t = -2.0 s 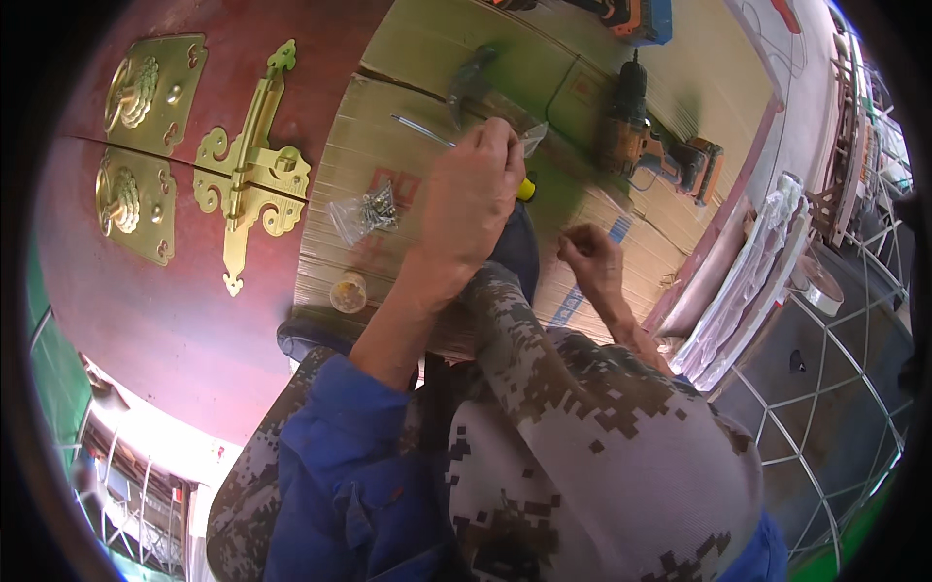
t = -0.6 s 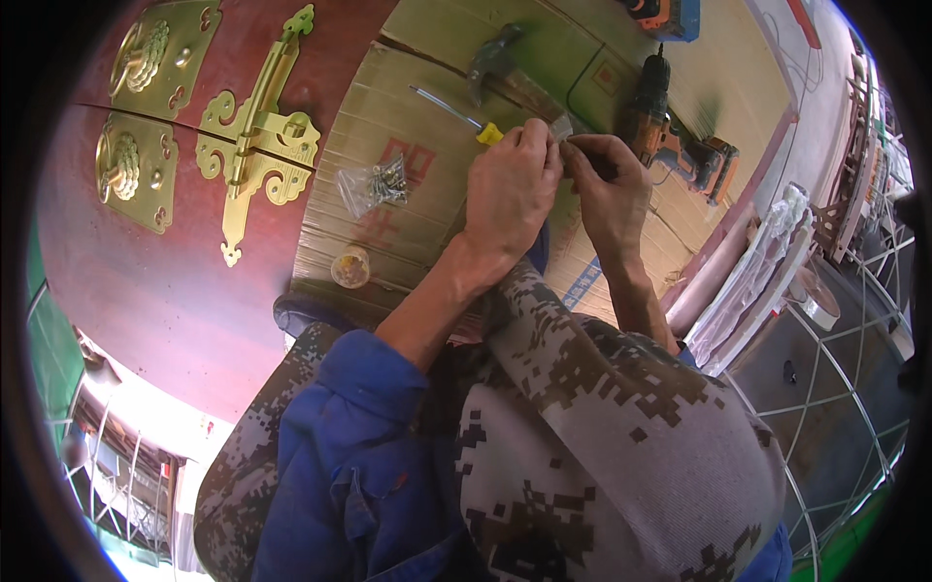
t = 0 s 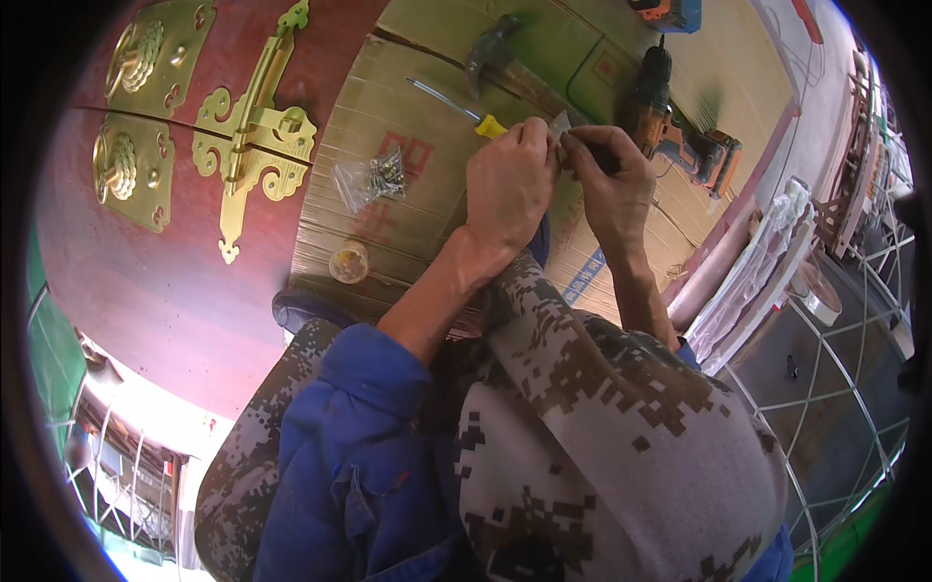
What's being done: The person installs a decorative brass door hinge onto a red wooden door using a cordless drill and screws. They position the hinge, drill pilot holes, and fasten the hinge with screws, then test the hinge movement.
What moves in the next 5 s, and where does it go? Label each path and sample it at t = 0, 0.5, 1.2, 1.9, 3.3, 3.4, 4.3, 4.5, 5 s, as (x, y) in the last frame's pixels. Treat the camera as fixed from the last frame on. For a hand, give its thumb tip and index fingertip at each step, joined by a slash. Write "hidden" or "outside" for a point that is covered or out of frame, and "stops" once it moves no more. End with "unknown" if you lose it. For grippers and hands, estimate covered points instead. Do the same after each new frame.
small clear plastic packet: (559, 128) (556, 127) (568, 139) (566, 138) (546, 150) (551, 150) (571, 155) stops
left hand: (557, 146)/(545, 144) (557, 146)/(545, 141) (561, 150)/(554, 142) (567, 157)/(562, 148) (548, 144)/(541, 146) (555, 148)/(546, 158) (572, 158)/(566, 154) stops
right hand: (569, 141)/(572, 135) (577, 149)/(579, 145) (583, 157)/(586, 155) (594, 149)/(590, 145) (575, 176)/(572, 175) (572, 173)/(568, 170) (580, 163)/(580, 160) (580, 163)/(583, 158) (582, 159)/(585, 153)

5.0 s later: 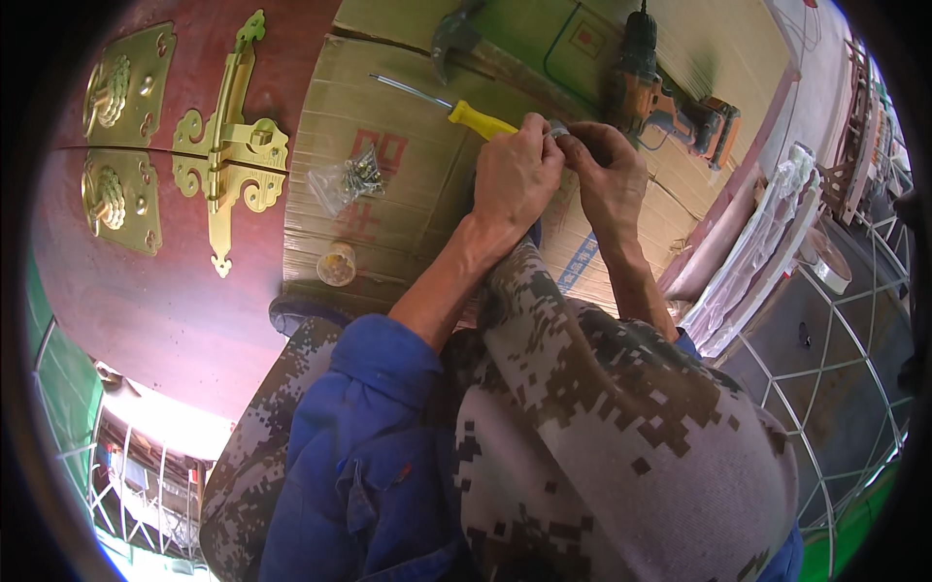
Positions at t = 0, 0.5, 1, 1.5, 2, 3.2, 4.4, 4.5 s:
small clear plastic packet: (556, 129) (561, 132) (563, 106) (561, 101) (581, 109) (541, 192) stops
small round clear plastic container: (336, 265) (336, 265) (336, 265) (336, 265) (336, 265) (336, 265) (335, 79) (341, 71)
left hand: (551, 139)/(543, 133) (546, 131)/(536, 127) (556, 93)/(558, 93) (556, 92)/(554, 89) (561, 99)/(550, 92) (150, 191)/(151, 181) (350, 111)/(305, 56) (354, 99)/(311, 44)
right hand: (566, 137)/(570, 130) (565, 140)/(566, 120) (577, 103)/(570, 93) (577, 96)/(571, 88) (593, 99)/(592, 95) (570, 131)/(565, 122) (452, 119)/(455, 102) (451, 118)/(455, 102)

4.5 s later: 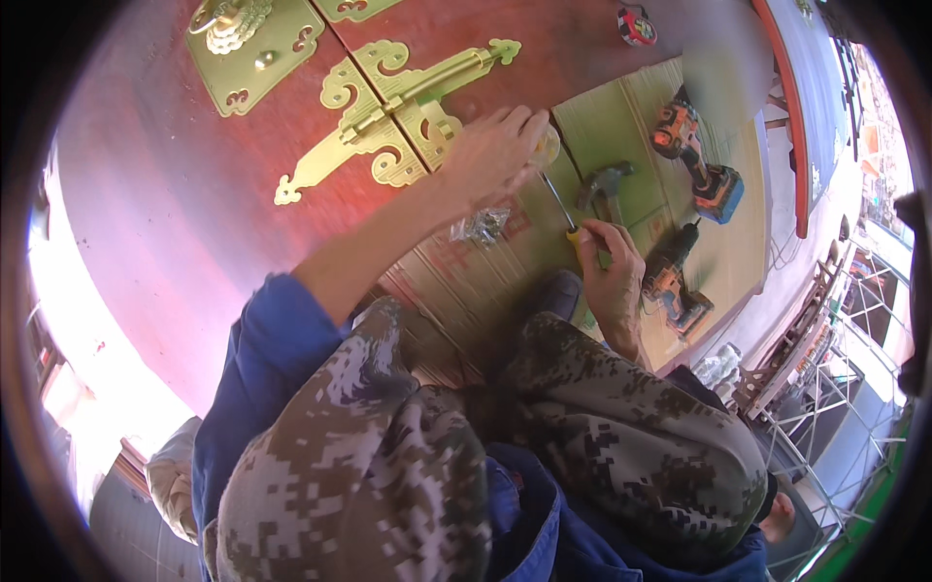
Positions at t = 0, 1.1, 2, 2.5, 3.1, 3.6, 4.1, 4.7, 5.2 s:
clear plastic bag of screws: (481, 226) (482, 219) (493, 222) (493, 233) (499, 230) (505, 234) (502, 231) (513, 242) (504, 231)
left hand: (529, 170)/(545, 111) (458, 220)/(449, 201) (467, 213)/(472, 203) (484, 241)/(496, 214) (492, 243)/(499, 223) (491, 232)/(499, 217) (474, 212)/(489, 204) (486, 217)/(502, 208) (462, 212)/(469, 208)
right hand: (583, 234)/(588, 225) (499, 240)/(510, 207) (506, 243)/(510, 225) (507, 244)/(505, 225) (511, 244)/(513, 223) (526, 244)/(524, 228) (520, 250)/(522, 234) (514, 251)/(509, 231) (516, 246)/(519, 220)

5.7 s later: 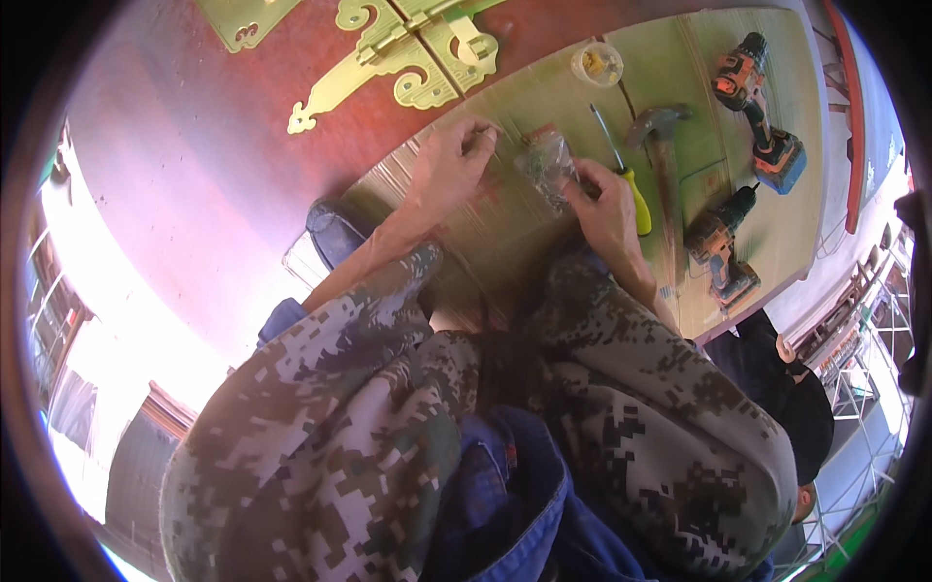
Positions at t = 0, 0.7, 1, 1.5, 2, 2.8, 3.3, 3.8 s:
clear plastic bag of screws: (549, 169) (545, 184) (546, 197) stops
left hand: (487, 128)/(491, 128) (484, 126)/(492, 133) (478, 129)/(491, 136) (433, 162)/(449, 178) (423, 207)/(412, 233) stops
right hand: (558, 184)/(564, 170) (554, 210)/(565, 200) (562, 184)/(575, 171) (558, 138)/(557, 129) outside outside stops

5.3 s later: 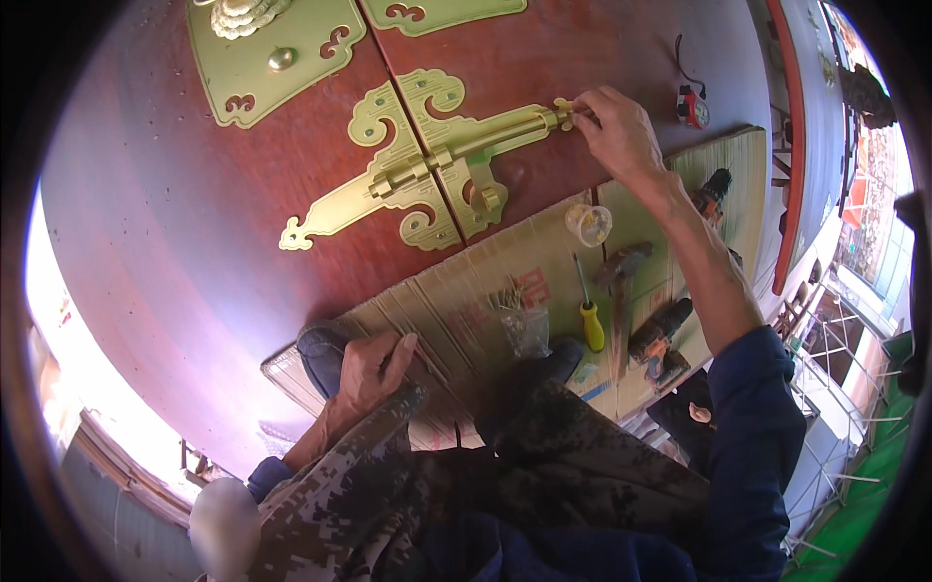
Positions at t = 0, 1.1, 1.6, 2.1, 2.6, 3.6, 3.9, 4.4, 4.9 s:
right hand: (576, 110)/(581, 108) (580, 112)/(580, 106) (583, 115)/(585, 113) (586, 116)/(584, 109) (594, 117)/(580, 105) (575, 110)/(578, 99) stops

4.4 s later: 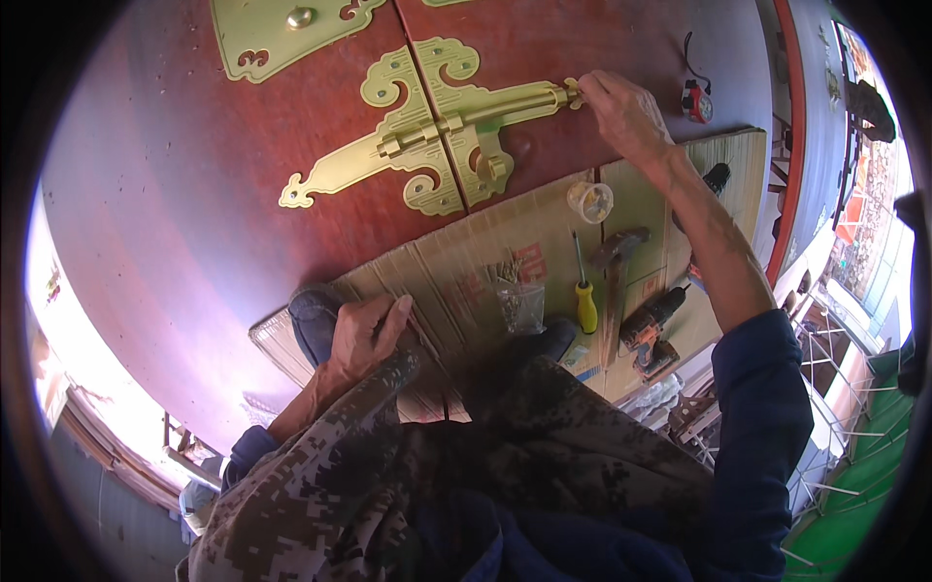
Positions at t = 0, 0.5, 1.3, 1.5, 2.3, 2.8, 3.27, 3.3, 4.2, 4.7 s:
left hand: (404, 301)/(389, 322) (404, 302)/(389, 324) (406, 300)/(396, 321) (403, 303)/(393, 322) (411, 303)/(397, 325) (413, 308)/(397, 327) (417, 322)/(400, 338) (418, 323)/(400, 339) (417, 326)/(400, 340) (389, 275)/(410, 303)
right hand: (586, 92)/(588, 88) (581, 91)/(591, 89) (577, 84)/(590, 94) (578, 94)/(595, 98) (592, 103)/(589, 93) (485, 66)/(511, 62) (456, 67)/(486, 59) (457, 66)/(486, 59) (460, 66)/(486, 54) (456, 170)/(451, 161)

